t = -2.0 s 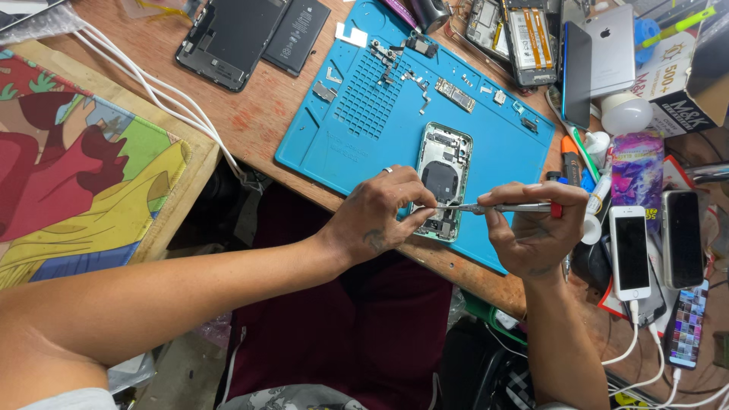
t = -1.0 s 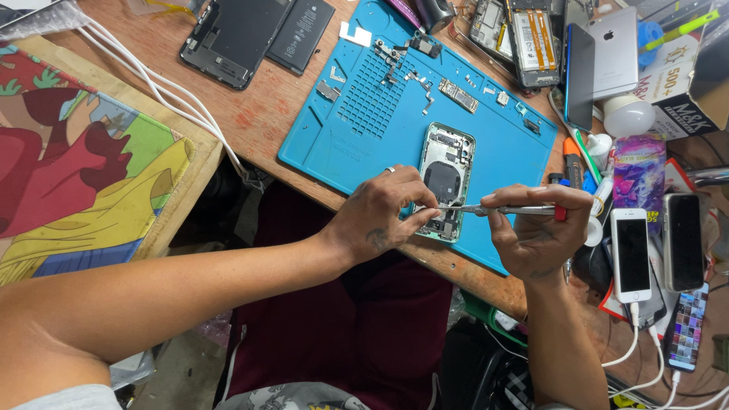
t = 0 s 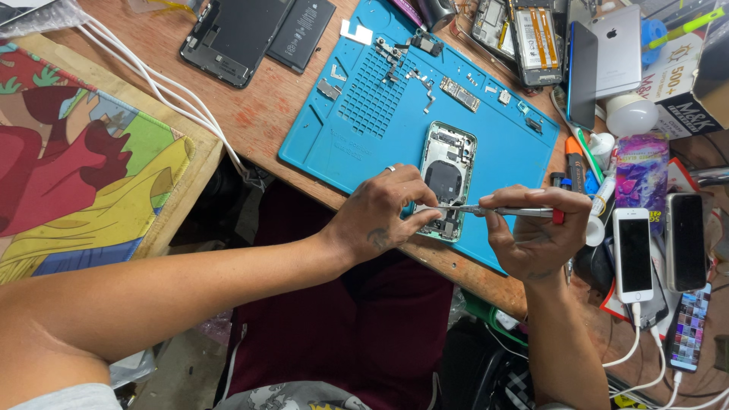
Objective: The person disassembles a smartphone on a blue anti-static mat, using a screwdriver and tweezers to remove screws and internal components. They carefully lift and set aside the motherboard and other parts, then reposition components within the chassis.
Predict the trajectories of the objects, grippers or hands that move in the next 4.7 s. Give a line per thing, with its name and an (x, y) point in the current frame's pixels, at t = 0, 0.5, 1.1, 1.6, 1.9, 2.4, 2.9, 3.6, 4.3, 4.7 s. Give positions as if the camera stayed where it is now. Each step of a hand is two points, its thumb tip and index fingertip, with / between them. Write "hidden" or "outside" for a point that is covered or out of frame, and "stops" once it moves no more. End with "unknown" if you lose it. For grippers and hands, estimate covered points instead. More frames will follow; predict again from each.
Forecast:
silver precision screwdriver with red cap: (506, 211) (494, 222) (479, 224) (466, 235) (453, 233) (448, 229) (444, 241) (496, 217) (535, 199) (513, 202)
left hand: (442, 220)/(428, 209) (415, 199)/(425, 192) (418, 200)/(423, 194) (418, 202)/(422, 195) (418, 201)/(419, 196) (419, 202)/(417, 197) (417, 203)/(415, 200) (420, 208)/(412, 202) (417, 207)/(411, 204) (411, 202)/(415, 197)
right hand: (492, 207)/(535, 194) (478, 220)/(519, 204) (460, 224)/(493, 206) (449, 230)/(477, 216) (431, 236)/(458, 207) (438, 234)/(452, 211) (417, 235)/(438, 234) (487, 312)/(505, 301) (513, 179)/(522, 154) (493, 179)/(504, 156)

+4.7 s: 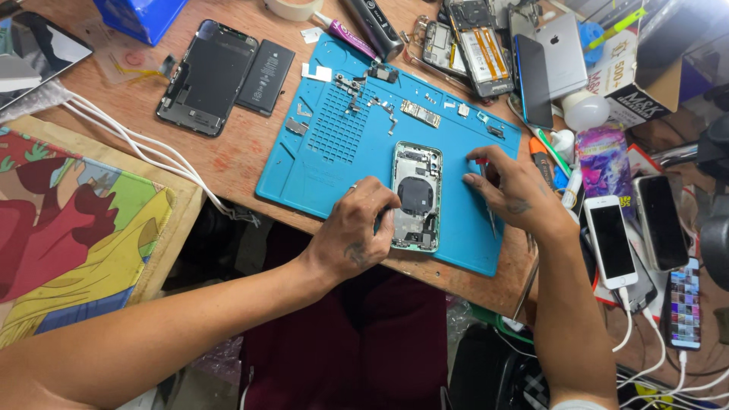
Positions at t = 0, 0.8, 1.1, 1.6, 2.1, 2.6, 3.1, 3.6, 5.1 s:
silver precision screwdriver with red cap: (487, 198) (507, 196) stops
small black rectangular phone component: (496, 132) (496, 132) (497, 132) (494, 133) (456, 174) (406, 233) (404, 236) (407, 231) (413, 238)
left hand: (390, 212)/(394, 208) (385, 215)/(394, 209) (383, 215)/(393, 209) (381, 216)/(392, 210) (381, 211)/(392, 206) (383, 209)/(390, 210) (384, 210)/(391, 211) (396, 237)/(396, 226) (406, 240)/(394, 234)
right hand: (466, 180)/(472, 158) (509, 136)/(513, 129) (498, 135)/(505, 125) (495, 138)/(499, 130) (454, 182)/(459, 169) (417, 246)/(409, 228) (418, 247)/(406, 231) (424, 238)/(413, 225) (442, 216)/(440, 203)

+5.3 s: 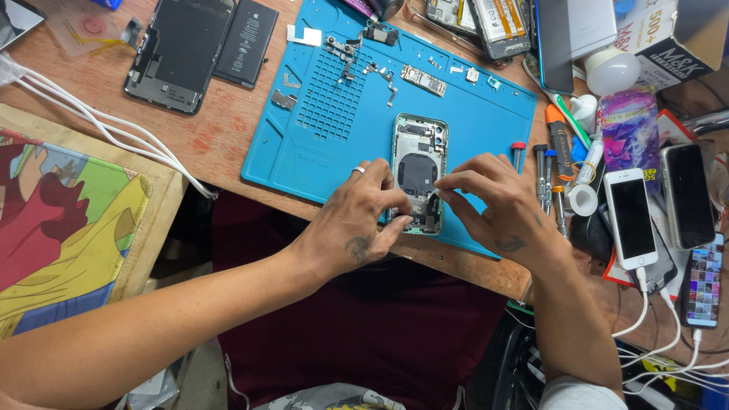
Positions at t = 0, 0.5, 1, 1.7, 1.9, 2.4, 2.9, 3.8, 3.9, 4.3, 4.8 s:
silver precision screwdriver with red cap: (517, 163) (517, 163) (517, 186) (541, 205) (482, 235) (470, 231) (467, 230) (469, 227) (471, 227) (531, 223) (618, 123)
left hand: (408, 225)/(399, 219) (408, 222)/(394, 217) (408, 221)/(394, 217) (408, 220)/(394, 217) (407, 219)/(393, 216) (406, 222)/(392, 220) (408, 220)/(392, 221) (407, 221)/(393, 216) (406, 222)/(391, 221) (401, 214)/(397, 214) (388, 213)/(397, 214)
right hand: (441, 199)/(440, 186) (493, 171)/(505, 163) (506, 185)/(525, 158) (510, 204)/(530, 189) (455, 232)/(471, 219) (448, 229)/(460, 219) (441, 226)/(453, 219) (438, 225)/(449, 216) (440, 224)/(452, 215) (505, 216)/(512, 199) (571, 120)/(604, 114)

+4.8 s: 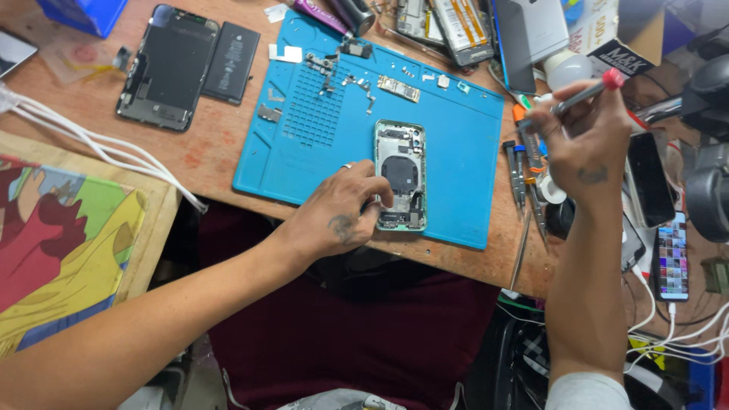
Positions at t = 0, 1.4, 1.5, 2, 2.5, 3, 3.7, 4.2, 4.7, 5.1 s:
silver precision screwdriver with red cap: (569, 102) (501, 97) (500, 96) (498, 96) (488, 124) (420, 207) (417, 215) (417, 214) (514, 133) (532, 101)
right hand: (533, 107)/(562, 100) (491, 95)/(491, 88) (490, 95)/(491, 88) (491, 96)/(495, 93) (479, 122)/(482, 120) (421, 215)/(411, 203) (420, 225)/(406, 208) (421, 222)/(404, 209) (498, 130)/(495, 133) (523, 99)/(555, 93)

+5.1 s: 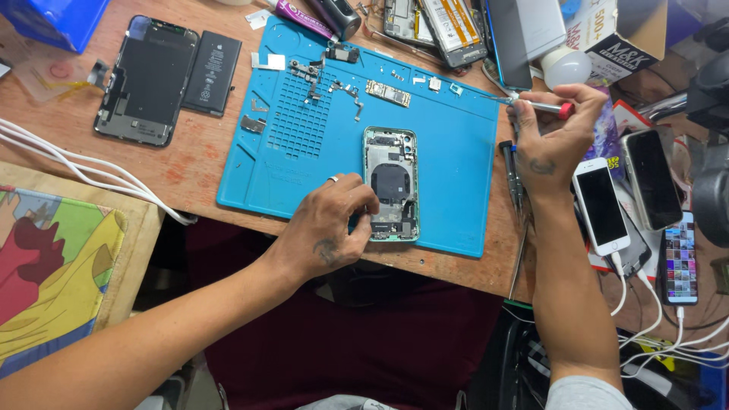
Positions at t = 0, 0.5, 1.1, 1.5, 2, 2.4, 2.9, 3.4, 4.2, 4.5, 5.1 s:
silver precision screwdriver with red cap: (531, 105) (524, 107) (513, 128) (450, 203) (442, 213) (441, 213) (441, 215) (427, 222) stops
left hand: (364, 216)/(370, 214) (364, 218)/(369, 218) (361, 219)/(367, 216) (384, 245)/(385, 214) (386, 251)/(383, 223) (387, 250)/(385, 224) (388, 251)/(383, 224) (389, 249)/(384, 226) (388, 248)/(383, 225) (385, 248)/(379, 227) (384, 248)/(370, 223)
right hand: (522, 103)/(555, 97) (512, 99)/(535, 100) (504, 120)/(537, 121) (436, 208)/(460, 188) (429, 218)/(450, 200) (427, 219)/(448, 198) (426, 222)/(447, 200) (407, 242)/(427, 197) (413, 230)/(432, 204) (418, 227)/(436, 203) (408, 228)/(430, 206)

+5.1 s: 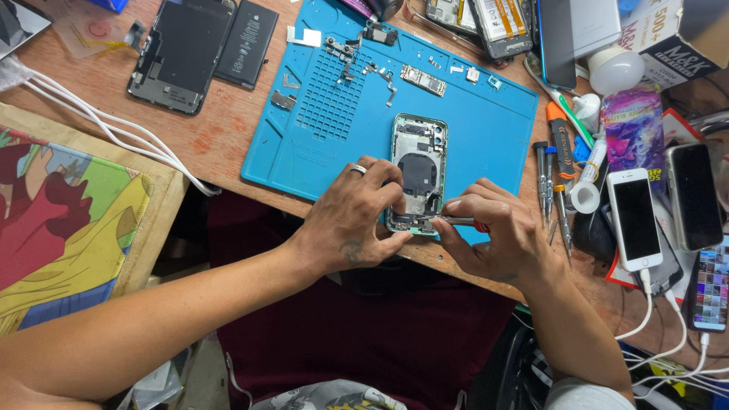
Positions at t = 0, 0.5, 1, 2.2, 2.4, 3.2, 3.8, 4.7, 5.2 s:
silver precision screwdriver with red cap: (456, 221) (495, 200) (570, 95) (565, 110) (528, 154) (458, 214) (459, 215) (421, 221) (417, 220)
left hand: (404, 240)/(392, 213) (404, 241)/(392, 213) (407, 236)/(395, 211) (385, 196)/(386, 184) (369, 190)/(387, 176) (369, 194)/(385, 194) stops
right hand: (432, 222)/(459, 201) (466, 204)/(508, 182) (558, 94)/(589, 91) (553, 111)/(590, 108) (516, 151)/(559, 143) (442, 218)/(466, 200) (441, 221)/(466, 202) (405, 235)/(413, 201) (407, 222)/(411, 208)

